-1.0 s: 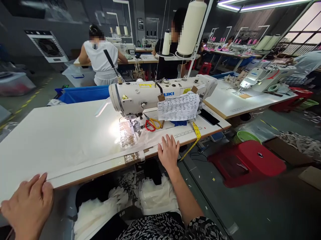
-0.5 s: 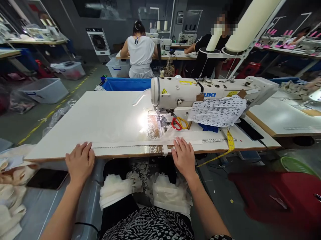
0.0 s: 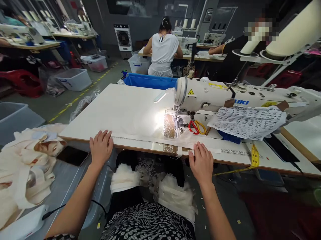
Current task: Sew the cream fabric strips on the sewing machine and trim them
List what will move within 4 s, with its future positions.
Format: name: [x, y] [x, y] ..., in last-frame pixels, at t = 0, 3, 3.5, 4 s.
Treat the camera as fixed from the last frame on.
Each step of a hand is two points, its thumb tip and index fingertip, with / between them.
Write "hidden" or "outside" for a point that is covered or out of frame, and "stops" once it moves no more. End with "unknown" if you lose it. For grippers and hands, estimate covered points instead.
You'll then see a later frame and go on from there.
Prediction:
right hand: [190, 152]/[193, 144] [195, 156]/[198, 147] [201, 150]/[204, 144] [192, 156]/[194, 148]

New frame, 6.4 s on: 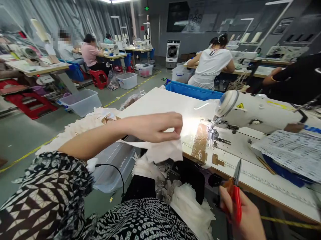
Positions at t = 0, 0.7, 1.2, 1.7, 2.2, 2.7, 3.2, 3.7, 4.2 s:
red and yellow handled scissors: [234, 192] [144, 158] [161, 140] [185, 71] [184, 152] [178, 159] [177, 162] [177, 163] [181, 160]
cream fabric strip: [163, 150] [124, 185] [133, 179] [159, 128] [157, 150] [157, 152] [157, 154] stops
left hand: [180, 136]/[175, 139] [116, 170]/[112, 175] [128, 176]/[141, 167] [169, 120]/[163, 127] [165, 139]/[164, 144] [163, 145]/[162, 151] [163, 146]/[162, 152] stops
right hand: [219, 189]/[220, 195] [135, 171]/[134, 168] [148, 151]/[151, 149] [178, 73]/[186, 72] [175, 150]/[179, 157] [169, 159]/[179, 166] [169, 162]/[182, 166] [169, 161]/[181, 166] [171, 157]/[184, 162]

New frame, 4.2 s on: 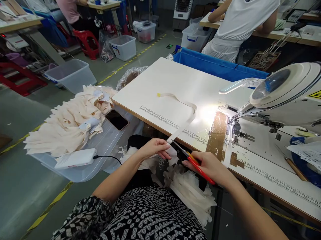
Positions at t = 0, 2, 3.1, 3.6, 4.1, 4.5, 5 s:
red and yellow handled scissors: [193, 161] hidden outside outside [226, 215] [213, 191] [212, 202]
cream fabric strip: [165, 154] [194, 197] [239, 209] [180, 179] [166, 151] [183, 176] [181, 174]
left hand: [174, 146]/[169, 151] [208, 186]/[194, 172] [170, 157]/[162, 156] [137, 128]/[139, 129] [162, 149]/[160, 131] [183, 184]/[185, 157] [183, 171]/[176, 171]

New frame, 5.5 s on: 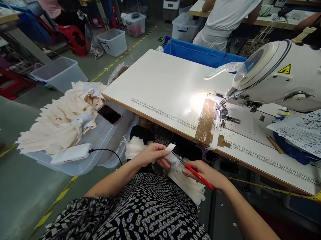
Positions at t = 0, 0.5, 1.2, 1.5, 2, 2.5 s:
red and yellow handled scissors: [191, 170] [189, 170] [185, 167] [198, 170] [246, 128] [250, 127]
cream fabric strip: [171, 159] [172, 158] [171, 159] [171, 160] [175, 159] [185, 172]
left hand: [172, 151]/[169, 157] [173, 151]/[170, 156] [173, 154]/[168, 159] [174, 153]/[169, 158] [174, 150]/[171, 155] [193, 158]/[189, 158]
right hand: [181, 172]/[193, 177] [179, 169]/[194, 173] [178, 165]/[189, 171] [189, 168]/[202, 175] [246, 129]/[253, 136] [188, 166]/[186, 166]

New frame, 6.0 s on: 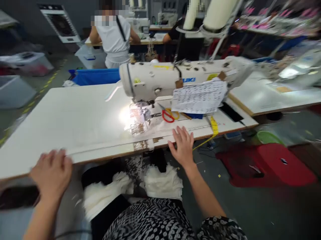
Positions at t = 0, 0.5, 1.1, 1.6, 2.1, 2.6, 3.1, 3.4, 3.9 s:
cream fabric strip: [125, 141] [113, 175] [112, 186] [104, 192] [108, 191] stops
cream fabric strip: hidden hidden hidden [156, 180] [158, 180] [157, 181] [152, 176] [148, 198] [131, 143]
right hand: [169, 140]/[171, 130] [148, 175]/[143, 175] [123, 199]/[118, 181] [159, 171]/[160, 168] [160, 190]/[160, 191] [158, 175]/[159, 174] [161, 174]/[161, 178] [154, 182]/[151, 185] [183, 126]/[182, 124]

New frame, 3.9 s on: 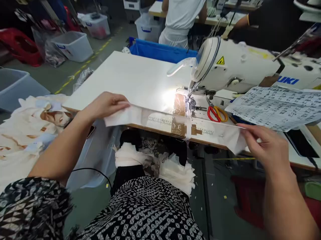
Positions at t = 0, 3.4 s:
cream fabric strip: [178, 124] [170, 120]
right hand: [241, 131]/[236, 129] [209, 136]/[215, 129]

